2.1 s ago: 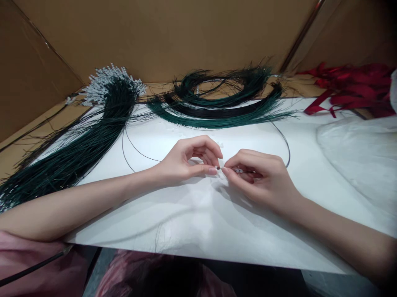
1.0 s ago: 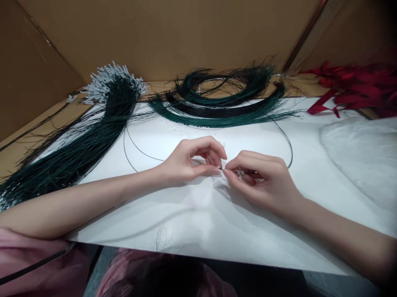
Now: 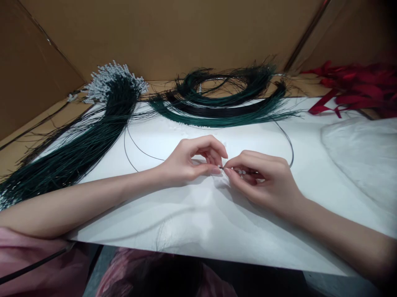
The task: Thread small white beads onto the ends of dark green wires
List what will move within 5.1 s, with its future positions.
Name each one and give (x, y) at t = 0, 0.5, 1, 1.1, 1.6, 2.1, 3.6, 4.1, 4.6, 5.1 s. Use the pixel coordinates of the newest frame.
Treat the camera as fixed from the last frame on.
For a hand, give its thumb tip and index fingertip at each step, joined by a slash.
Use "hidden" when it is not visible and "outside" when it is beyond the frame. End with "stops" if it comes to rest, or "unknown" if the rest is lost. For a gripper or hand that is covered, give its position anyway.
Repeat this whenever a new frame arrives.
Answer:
left hand: (226, 177)/(225, 160) (228, 176)/(226, 162) (228, 175)/(227, 163) (228, 176)/(226, 163) (226, 175)/(226, 164) (225, 172)/(226, 164) (223, 172)/(223, 159) (225, 172)/(220, 154) (212, 148)/(210, 147) (212, 144)/(209, 147)

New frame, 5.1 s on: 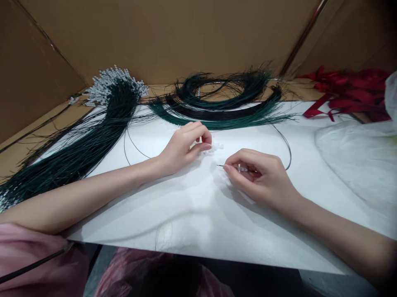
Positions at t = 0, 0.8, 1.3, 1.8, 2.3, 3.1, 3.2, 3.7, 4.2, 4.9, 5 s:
small white bead: (211, 147) (217, 163) (217, 162) (218, 164) (219, 165) (220, 168) (220, 168) (224, 166) (221, 166) hidden hidden
left hand: (210, 146)/(207, 149) (221, 168)/(216, 156) (223, 163)/(219, 161) (222, 171)/(218, 159) (222, 174)/(217, 159) (224, 177)/(220, 162) (224, 177)/(221, 163) (226, 173)/(228, 163) (224, 168)/(226, 162) (228, 173)/(222, 174) (227, 171)/(223, 171)
right hand: (229, 168)/(229, 174) (230, 167)/(232, 175) (231, 166)/(233, 174) (231, 167)/(232, 175) (230, 169)/(231, 177) (229, 171)/(229, 178) (228, 171)/(229, 179) (231, 170)/(235, 178) (234, 171)/(230, 172) (233, 161)/(235, 171) (233, 161)/(236, 170)

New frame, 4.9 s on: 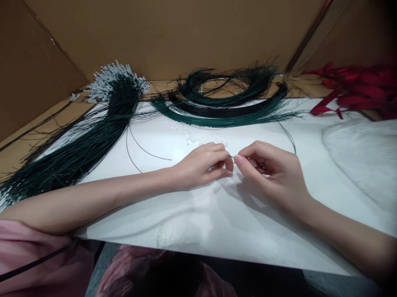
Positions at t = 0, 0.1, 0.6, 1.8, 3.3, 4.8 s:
small white bead: (233, 173) (232, 170) (224, 161) (224, 163) (226, 164) (228, 164)
left hand: (233, 172)/(227, 172) (232, 169)/(228, 170) (229, 171)/(226, 153) (230, 171)/(227, 154) stops
right hand: (239, 159)/(241, 169) (239, 159)/(241, 168) (238, 162)/(243, 171) (235, 167)/(237, 174) stops

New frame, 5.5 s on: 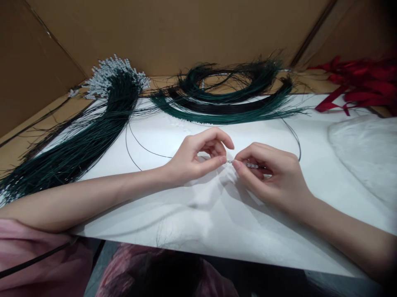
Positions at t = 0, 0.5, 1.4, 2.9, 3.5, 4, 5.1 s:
small white bead: hidden hidden (220, 144) (225, 157) stops
left hand: (232, 162)/(233, 152) (230, 165)/(233, 152) (218, 144)/(217, 144) (229, 163)/(224, 149) (230, 161)/(224, 148) (228, 167)/(224, 148) (232, 168)/(226, 150)

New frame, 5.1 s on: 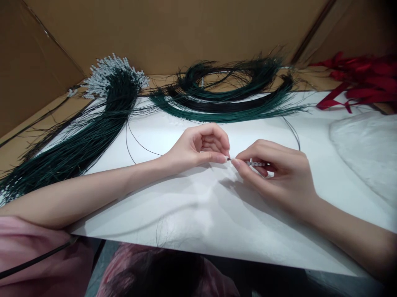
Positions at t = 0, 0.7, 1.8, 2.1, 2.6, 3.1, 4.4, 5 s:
small white bead: hidden hidden hidden hidden hidden (216, 139) (223, 156) (223, 157)
left hand: (231, 167)/(225, 149) (232, 168)/(227, 152) (233, 162)/(236, 157) (231, 162)/(233, 158) (231, 158)/(230, 154) (216, 139)/(214, 139) (229, 163)/(223, 149) (230, 163)/(223, 150)

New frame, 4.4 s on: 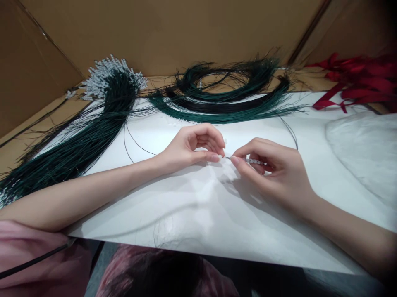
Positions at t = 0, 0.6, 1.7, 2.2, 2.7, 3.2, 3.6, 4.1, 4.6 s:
left hand: (226, 163)/(220, 149) (227, 163)/(220, 150) (222, 169)/(224, 151) (226, 167)/(223, 152) (228, 172)/(225, 153) (227, 171)/(226, 151) (227, 170)/(226, 151) (227, 171)/(227, 150) (230, 172)/(228, 152)

